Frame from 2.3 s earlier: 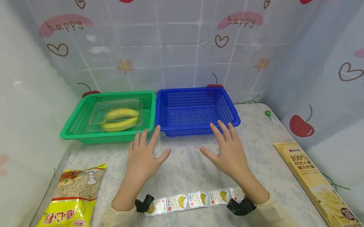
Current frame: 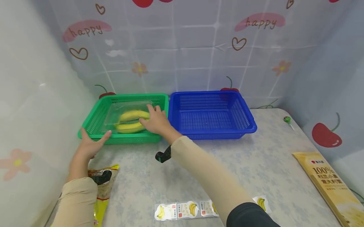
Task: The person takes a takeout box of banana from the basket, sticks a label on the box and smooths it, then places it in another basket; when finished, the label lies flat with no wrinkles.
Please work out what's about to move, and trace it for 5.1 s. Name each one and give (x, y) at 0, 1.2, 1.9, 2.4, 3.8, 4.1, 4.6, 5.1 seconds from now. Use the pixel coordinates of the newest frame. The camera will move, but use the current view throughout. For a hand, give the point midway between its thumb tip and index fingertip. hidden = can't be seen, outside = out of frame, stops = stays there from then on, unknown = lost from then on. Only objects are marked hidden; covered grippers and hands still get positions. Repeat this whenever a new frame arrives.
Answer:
clear plastic box of bananas: (129, 117) (128, 117) (129, 117) (130, 117) (129, 108) (127, 111) (128, 118) (136, 129)
right hand: (145, 111) (146, 111) (146, 108) (148, 106) (154, 96) (154, 97) (157, 103) (165, 113)

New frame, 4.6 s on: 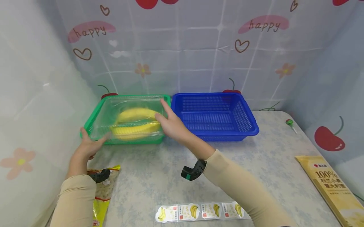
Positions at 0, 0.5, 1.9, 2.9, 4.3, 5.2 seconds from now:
clear plastic box of bananas: (131, 119) (138, 130) (168, 157) (186, 163) (200, 168) (205, 165)
left hand: (97, 129) (97, 129) (96, 130) (126, 130) (181, 168) (188, 165)
right hand: (159, 104) (168, 114) (199, 141) (217, 149) (229, 159) (231, 162)

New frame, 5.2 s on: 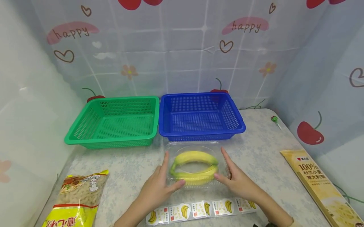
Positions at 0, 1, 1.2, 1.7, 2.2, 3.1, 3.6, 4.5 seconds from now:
clear plastic box of bananas: (194, 165) (199, 160) stops
left hand: (178, 165) (183, 162) (183, 161) (184, 161) (183, 160) (167, 166) (159, 202) (153, 219)
right hand: (219, 160) (224, 157) (224, 157) (225, 156) (225, 157) (221, 160) (182, 198) (163, 217)

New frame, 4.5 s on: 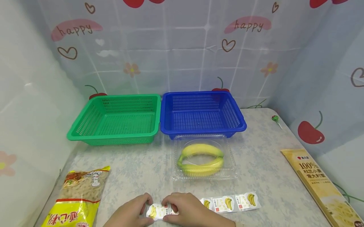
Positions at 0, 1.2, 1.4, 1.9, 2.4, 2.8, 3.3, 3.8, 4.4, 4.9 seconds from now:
white banana label sticker: (159, 212) (158, 212) (158, 212) (158, 211) (151, 207) (156, 207) (165, 195) (175, 183) (192, 163) (199, 150)
left hand: (154, 215) (154, 208) (154, 208) (154, 207) (147, 203) (152, 202) (160, 191) (169, 184) (186, 165) (194, 152)
right hand: (164, 213) (163, 211) (162, 210) (162, 211) (162, 210) (163, 202) (172, 193) (183, 182) (198, 164) (206, 150)

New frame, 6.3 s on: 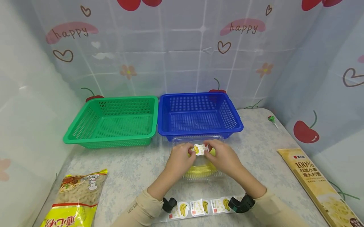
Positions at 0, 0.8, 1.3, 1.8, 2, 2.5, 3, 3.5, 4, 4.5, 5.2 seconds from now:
left hand: (196, 151) (196, 151) (192, 151) (193, 151) (194, 151) (193, 152) (194, 152) (188, 154) (180, 154) (182, 157) (184, 155)
right hand: (205, 148) (206, 149) (210, 150) (209, 149) (209, 149) (209, 150) (209, 151) (217, 147) (228, 140) (238, 126) (238, 117)

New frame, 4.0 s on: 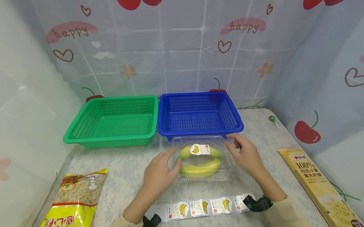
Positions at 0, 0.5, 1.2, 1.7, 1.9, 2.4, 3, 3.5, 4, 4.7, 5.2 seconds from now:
clear plastic box of bananas: (200, 158) (200, 158) (200, 158) (200, 158) (200, 159) (200, 162) (199, 163) (198, 167) (198, 169) (197, 168) (195, 147)
white banana label sticker: (200, 149) (200, 149) (200, 150) (200, 150) (200, 150) (199, 153) (198, 153) (198, 157) (197, 160) (196, 157) (192, 136)
left hand: (180, 154) (181, 157) (184, 155) (183, 155) (183, 155) (181, 158) (180, 159) (179, 162) (176, 164) (170, 161) (167, 141)
right hand: (228, 140) (238, 126) (239, 117) (236, 118) (236, 118) unknown

